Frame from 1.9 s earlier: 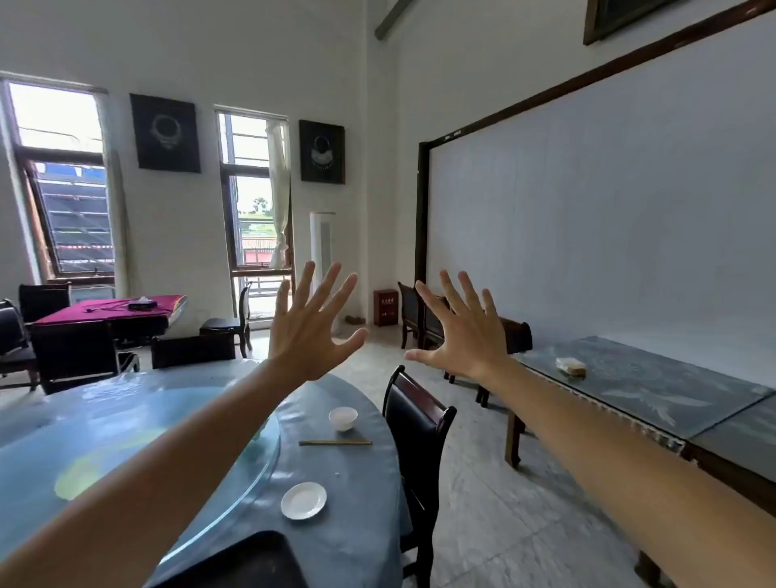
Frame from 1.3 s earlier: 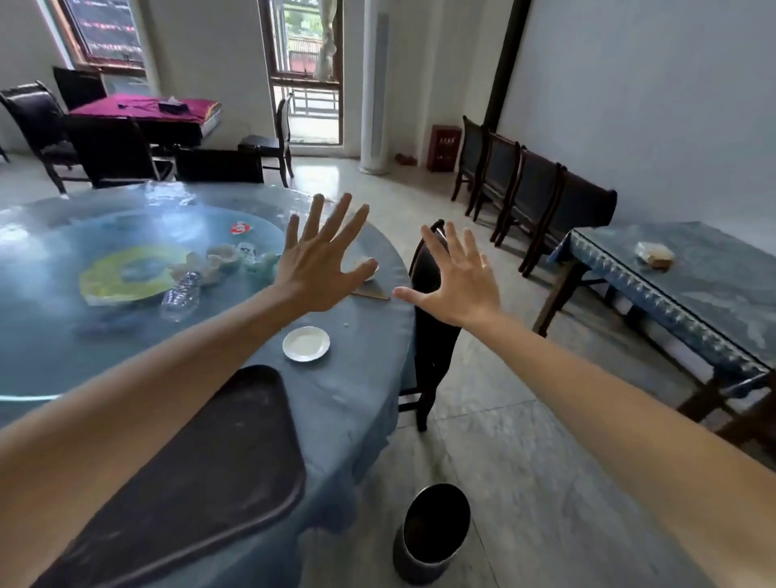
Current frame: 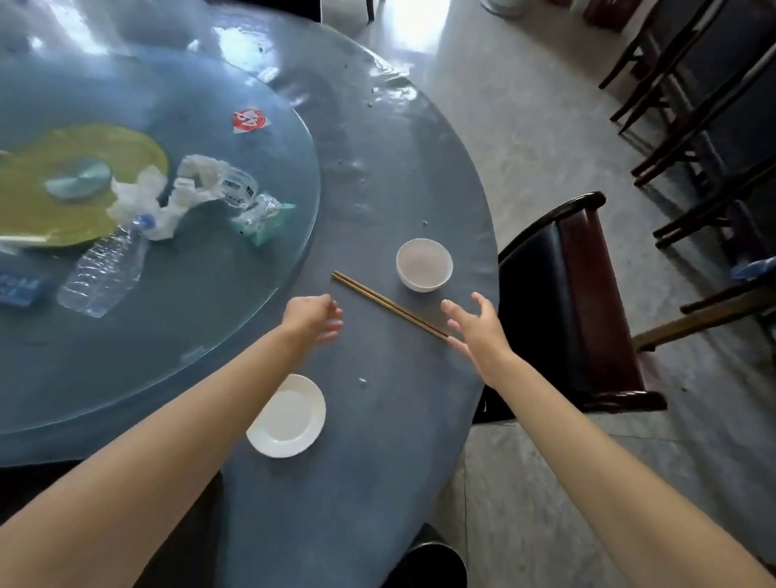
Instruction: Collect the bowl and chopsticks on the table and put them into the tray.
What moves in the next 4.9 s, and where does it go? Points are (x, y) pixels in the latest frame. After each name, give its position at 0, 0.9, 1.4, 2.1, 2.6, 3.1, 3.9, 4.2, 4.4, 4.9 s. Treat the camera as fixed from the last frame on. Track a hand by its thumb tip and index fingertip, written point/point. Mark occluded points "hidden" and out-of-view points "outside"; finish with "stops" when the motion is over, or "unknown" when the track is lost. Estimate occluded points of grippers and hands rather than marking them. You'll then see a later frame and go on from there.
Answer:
small white bowl: (424, 264) (425, 262) (434, 271) (353, 370) outside outside hidden hidden hidden hidden
wooden chopsticks: (390, 306) (390, 313) (378, 321) (233, 515) outside hidden hidden hidden hidden hidden
left hand: (328, 305)/(336, 308) (379, 287)/(367, 293) (373, 288)/(362, 289) (237, 423)/(262, 427) outside unknown
right hand: (443, 305)/(473, 295) (439, 278)/(447, 266) (447, 287)/(454, 274) (383, 387)/(375, 359) outside outside unknown

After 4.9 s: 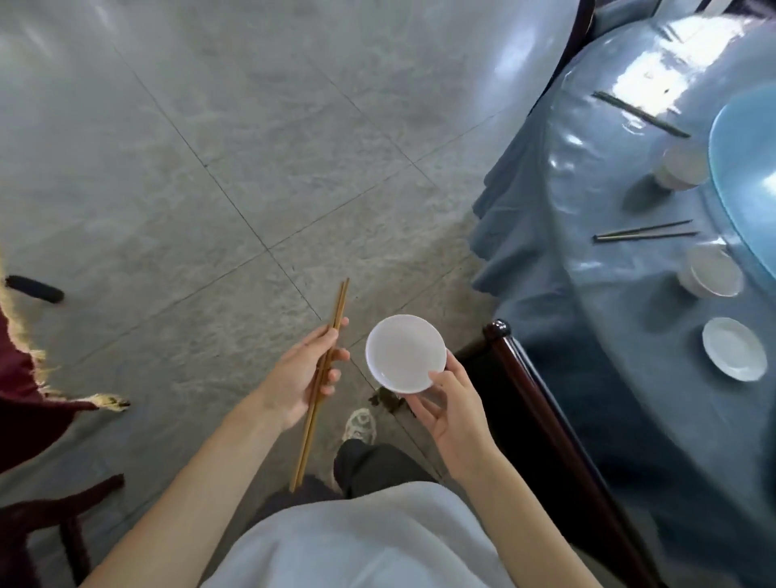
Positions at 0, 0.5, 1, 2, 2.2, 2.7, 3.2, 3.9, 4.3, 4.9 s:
small white bowl: (405, 354) (429, 216) (540, 195) (747, 259) (742, 265) (718, 273) (718, 272) (718, 258) (741, 200) (705, 152)
small white bowl: (712, 272) (712, 272) (712, 272) (712, 272) (712, 272) (712, 272) (706, 276) (706, 261) (720, 201) hidden
wooden chopsticks: (319, 386) (347, 207) (460, 146) (662, 199) (657, 213) (656, 223) (651, 229) (682, 207) (693, 134) (658, 100)
left hand: (337, 330)/(352, 323) (376, 174)/(387, 180) (488, 140)/(499, 140) (683, 202)/(686, 205) (682, 212)/(674, 220) (682, 233)/(665, 220) (663, 231)/(660, 226) (677, 209)/(675, 209) (711, 135)/(717, 140) (662, 102)/(657, 104)
right hand: (428, 377)/(431, 348) (443, 234)/(454, 220) (534, 210)/(551, 208) (742, 271)/(760, 273) (736, 279)/(756, 280) (719, 286)/(727, 293) (715, 278)/(720, 284) (710, 261)/(714, 269) (732, 208)/(736, 206) (701, 158)/(706, 158)

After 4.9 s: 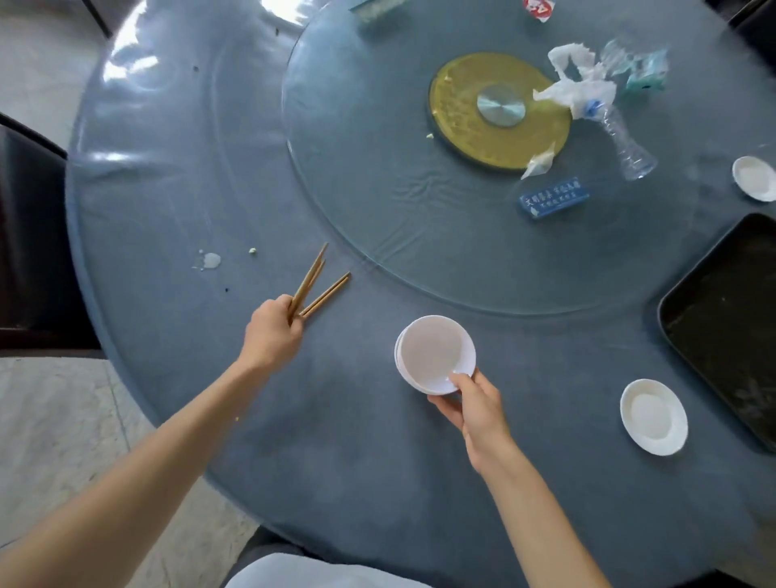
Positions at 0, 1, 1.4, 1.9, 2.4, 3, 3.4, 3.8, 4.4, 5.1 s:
small white bowl: (436, 354) (434, 351) (456, 379) outside outside outside outside outside outside outside
small white bowl: (422, 361) (413, 365) (430, 386) hidden hidden hidden hidden hidden hidden hidden
wooden chopsticks: (289, 318) (292, 345) (318, 366) (415, 520) outside outside outside outside outside outside
wooden chopsticks: (313, 307) (294, 348) hidden hidden hidden hidden hidden hidden hidden hidden
left hand: (295, 317)/(294, 319) (317, 327)/(306, 322) (333, 341)/(337, 341) (442, 488)/(446, 495) outside outside outside outside outside outside
right hand: (453, 377)/(446, 357) (439, 381)/(442, 364) (455, 413)/(463, 391) outside/(548, 575) outside outside outside outside outside outside

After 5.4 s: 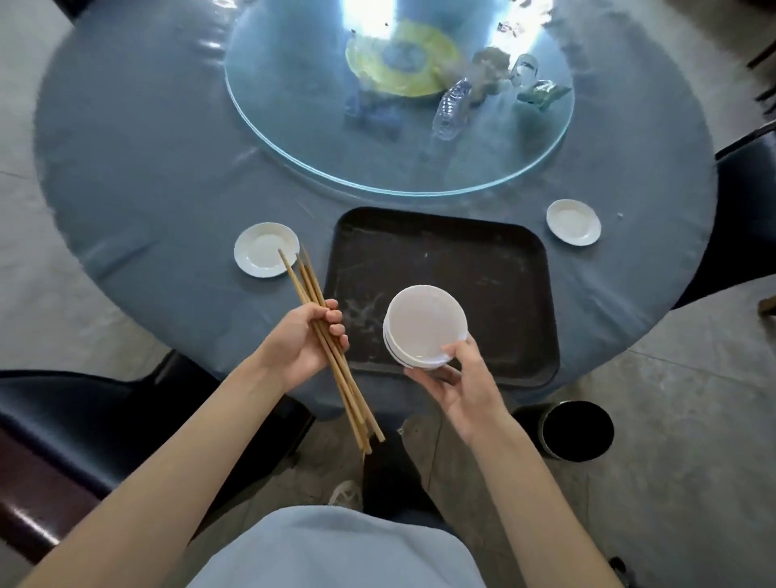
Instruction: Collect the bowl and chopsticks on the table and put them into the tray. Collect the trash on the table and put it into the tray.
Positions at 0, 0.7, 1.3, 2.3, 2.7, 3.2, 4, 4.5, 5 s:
small white bowl: (427, 324) (376, 222) stops
wooden chopsticks: (332, 352) (334, 266) (352, 211) (398, 234) (420, 269) (414, 292) stops
left hand: (330, 315)/(332, 306) (323, 248)/(325, 240) (361, 210)/(370, 210) (405, 258)/(414, 245) (430, 267)/(439, 262) (413, 278)/(415, 274) (407, 289)/(401, 278) (405, 294)/(402, 279) (406, 269)/(404, 246)
right hand: (441, 350)/(440, 326) (390, 238)/(393, 224) (415, 195)/(420, 194) (380, 234)/(385, 230) (418, 247)/(416, 241) (413, 264)/(417, 260) (419, 289)/(425, 274) (420, 287)/(422, 273) (434, 251)/(441, 240)

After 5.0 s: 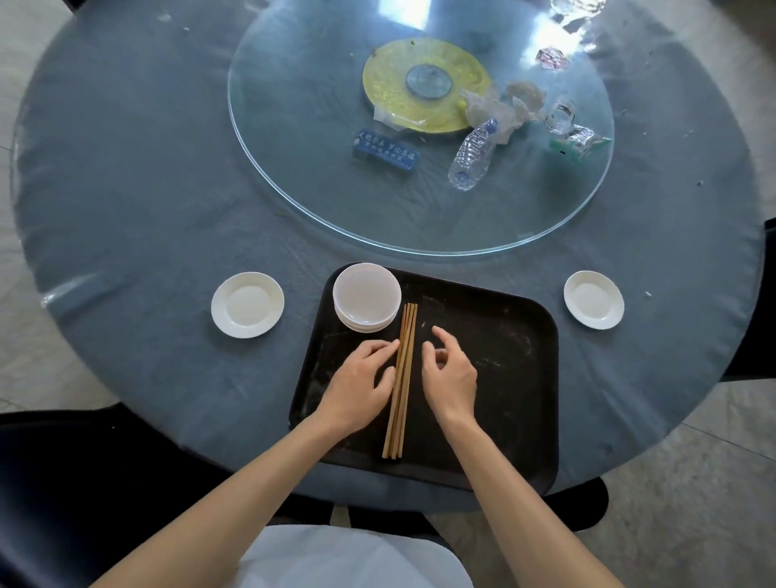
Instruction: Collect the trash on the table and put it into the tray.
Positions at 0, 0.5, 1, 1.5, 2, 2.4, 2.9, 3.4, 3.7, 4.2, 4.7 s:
small white plate: (247, 304) (247, 304) (246, 302) (285, 234) (532, 236) (605, 295) (592, 299) (595, 292) (583, 261) (450, 302) (353, 395)
small white plate: (594, 299) (594, 299) (594, 299) (594, 299) (594, 299) (590, 301) (585, 304) (590, 296) (577, 266) (449, 306) (354, 399)
left hand: (393, 365)/(395, 333) (231, 286)/(223, 265) (211, 314)/(213, 298) (247, 243)/(247, 225) (503, 236)/(506, 218) (591, 289)/(599, 276) (579, 295)/(588, 283) (577, 289)/(583, 273) (564, 260)/(566, 242) (421, 314)/(416, 290) (311, 401)/(315, 395)
right hand: (429, 341)/(439, 324) (308, 268)/(325, 235) (273, 305)/(279, 289) (319, 244)/(323, 225) (562, 257)/(570, 245) (627, 321)/(629, 304) (620, 314)/(622, 305) (628, 307)/(631, 299) (622, 278)/(623, 267) (494, 307)/(498, 293) (386, 393)/(389, 381)

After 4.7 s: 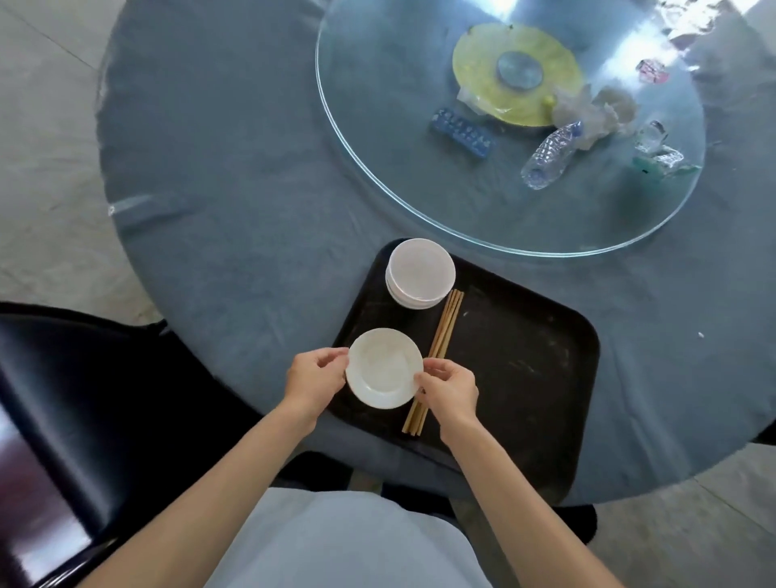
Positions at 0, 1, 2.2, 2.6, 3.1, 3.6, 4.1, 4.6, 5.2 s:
small white plate: (384, 367) (367, 370) (367, 370) (367, 370) (367, 370) (367, 370) (367, 370) hidden hidden
crumpled white tissue: (575, 109) (575, 109) (583, 103) (589, 59) (605, 181) (509, 330) (510, 322) hidden hidden
teal snack wrapper: (663, 161) (663, 161) (661, 164) (679, 165) (667, 243) (558, 350) (567, 337) hidden hidden
left hand: (348, 362)/(353, 357) (380, 210)/(384, 234) (565, 118)/(569, 114) (572, 70)/(572, 63) (579, 198)/(578, 189) (485, 331)/(502, 318) (581, 187)/(586, 157) (617, 133)/(620, 99) (609, 126)/(608, 122)
right hand: (420, 372)/(424, 361) (510, 300)/(501, 299) (649, 174)/(653, 162) (663, 183)/(669, 168) (651, 270)/(665, 249) (547, 373)/(554, 348) (642, 257)/(668, 231) (660, 115)/(682, 95) (631, 111)/(627, 117)

